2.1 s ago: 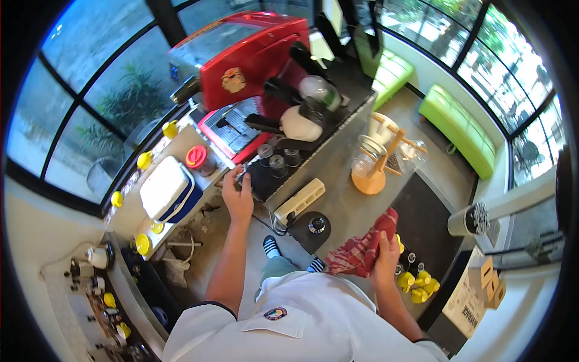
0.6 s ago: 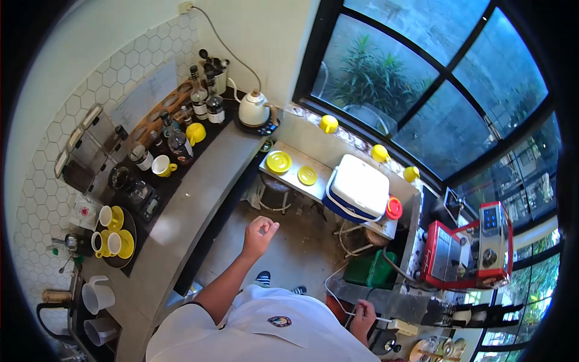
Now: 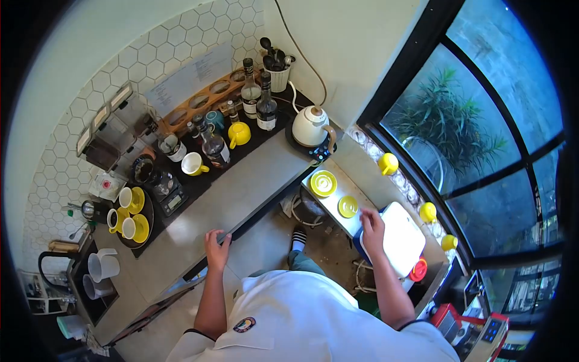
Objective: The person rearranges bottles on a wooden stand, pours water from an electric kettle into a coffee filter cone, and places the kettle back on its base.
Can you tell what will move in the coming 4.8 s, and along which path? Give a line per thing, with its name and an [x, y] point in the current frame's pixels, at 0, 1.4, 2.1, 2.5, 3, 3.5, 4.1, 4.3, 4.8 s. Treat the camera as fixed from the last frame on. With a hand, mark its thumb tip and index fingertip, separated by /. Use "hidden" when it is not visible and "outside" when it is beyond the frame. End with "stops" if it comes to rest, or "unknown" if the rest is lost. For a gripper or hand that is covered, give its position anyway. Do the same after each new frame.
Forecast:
left hand: [228, 235]/[222, 233] [235, 243]/[230, 242] [236, 245]/[232, 244] [225, 243]/[223, 243] [186, 244]/[184, 241] [176, 235]/[173, 231] [226, 205]/[222, 198] [226, 180]/[218, 175] [231, 172]/[214, 166]
right hand: [364, 215]/[361, 212] [344, 167]/[340, 161] [330, 168]/[323, 154] [323, 188]/[319, 183] [318, 209]/[318, 207] [222, 183]/[228, 166] [196, 142]/[207, 124] [197, 144]/[208, 139] [214, 150]/[211, 139]

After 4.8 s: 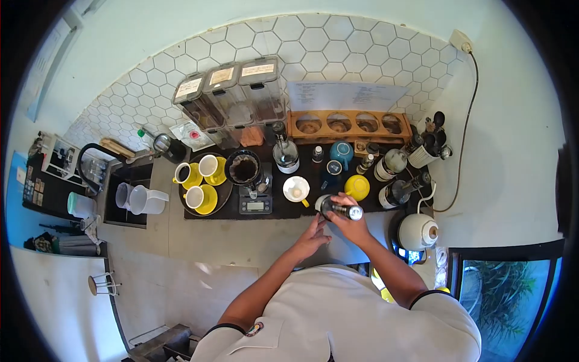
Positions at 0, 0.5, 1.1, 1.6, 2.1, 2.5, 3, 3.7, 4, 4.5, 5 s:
dark syrup bottle with black and red label: [334, 208] [350, 149] [308, 110] stops
clear syrup bottle with white label: [286, 154] [286, 154] [286, 154] [286, 154] [286, 154] [286, 154] [285, 153] [351, 91] [355, 90] [341, 102] [342, 107]
left hand: [329, 237]/[316, 212] [317, 235]/[316, 206] [283, 249]/[277, 229] [283, 246]/[277, 227] [286, 244]/[282, 225] [284, 238]/[282, 218] [290, 176]/[296, 175] [316, 150]/[317, 134] [302, 192]/[305, 172] [262, 226]/[261, 210] [264, 224]/[265, 209]
right hand: [330, 214]/[335, 200] [348, 159]/[352, 137] [303, 103]/[305, 96] [303, 106]/[304, 101] [310, 105]/[316, 92] [281, 155]/[284, 127] [278, 158]/[283, 146] [337, 101]/[345, 76] [348, 91]/[356, 78] [333, 98]/[339, 92] [335, 108]/[343, 101]

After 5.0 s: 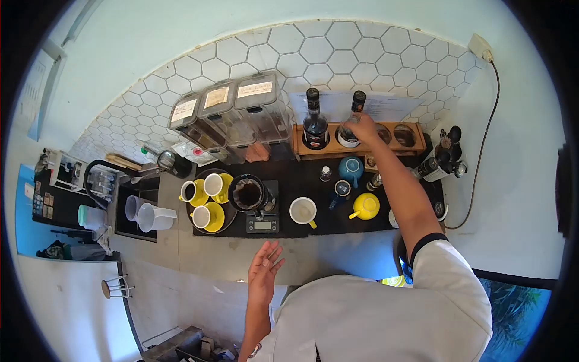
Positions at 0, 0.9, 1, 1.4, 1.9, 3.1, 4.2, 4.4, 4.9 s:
small glass bottle with white cap: hidden [326, 170] [327, 162] [336, 136] stops
small glass bottle with white cap and pale contents: [375, 182] [375, 182] [375, 182] [375, 182] [375, 182] [371, 174] [373, 134] stops
right hand: [343, 124]/[351, 115] [327, 173]/[327, 164] [329, 163]/[330, 155] [338, 135]/[338, 126] [343, 128]/[342, 119] [379, 171]/[380, 166] [382, 125]/[382, 111] [411, 117]/[409, 102] [429, 183]/[424, 157]

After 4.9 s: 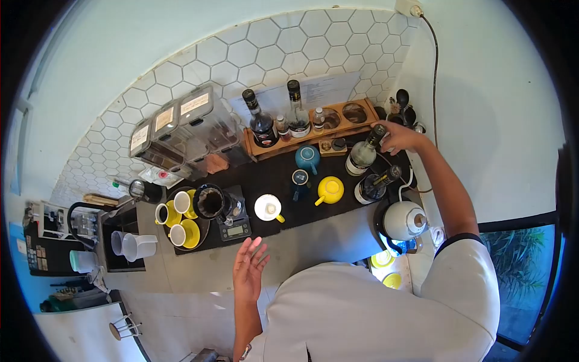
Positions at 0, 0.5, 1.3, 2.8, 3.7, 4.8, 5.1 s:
pale syrup bottle with white label: [363, 155] [362, 155] [344, 99] [332, 107] stops
dark syrup bottle with white label: [373, 186] [373, 186] [373, 186] [373, 186] [372, 187] [358, 98] [358, 99]
left hand: [246, 257]/[249, 239] [268, 248]/[270, 230] [269, 251]/[269, 234] [313, 239]/[315, 220] [319, 252]/[322, 229] [293, 247]/[295, 227] unknown
right hand: [382, 150]/[372, 127] [362, 154]/[358, 142] [347, 96]/[342, 85] [390, 142]/[377, 127] [376, 185]/[377, 179] [358, 86]/[355, 80] [356, 90]/[352, 85]

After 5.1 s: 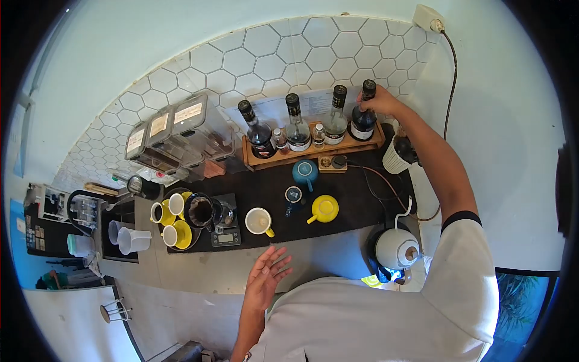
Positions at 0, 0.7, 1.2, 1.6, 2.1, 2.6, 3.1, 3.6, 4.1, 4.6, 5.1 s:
white gooseneck electric kettle: [397, 249] [397, 249] [397, 249] [397, 249] [397, 249] [397, 249] [397, 249] [399, 247] [352, 267] [248, 282] [237, 275]
right hand: [361, 109]/[359, 102] [363, 113]/[369, 102] [365, 109]/[369, 99] [361, 107]/[365, 94] [421, 183]/[415, 160] [440, 271]/[436, 266] [413, 268]/[401, 273] [423, 261]/[415, 263] [395, 287]/[386, 295] [283, 294]/[276, 307] [264, 286]/[260, 299]

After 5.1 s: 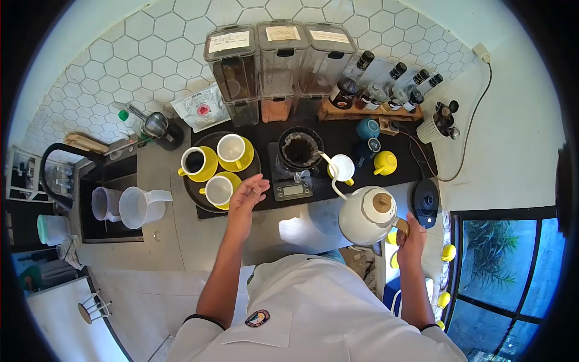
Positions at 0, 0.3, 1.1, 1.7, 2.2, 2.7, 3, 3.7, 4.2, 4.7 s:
right hand: [409, 215]/[404, 230] [407, 211]/[403, 224] [405, 207]/[403, 221] [411, 215]/[406, 229] [413, 219]/[407, 231] [415, 216]/[410, 231] [413, 207]/[409, 221] [408, 202]/[404, 215] [415, 213]/[410, 228] [415, 218]/[411, 232]

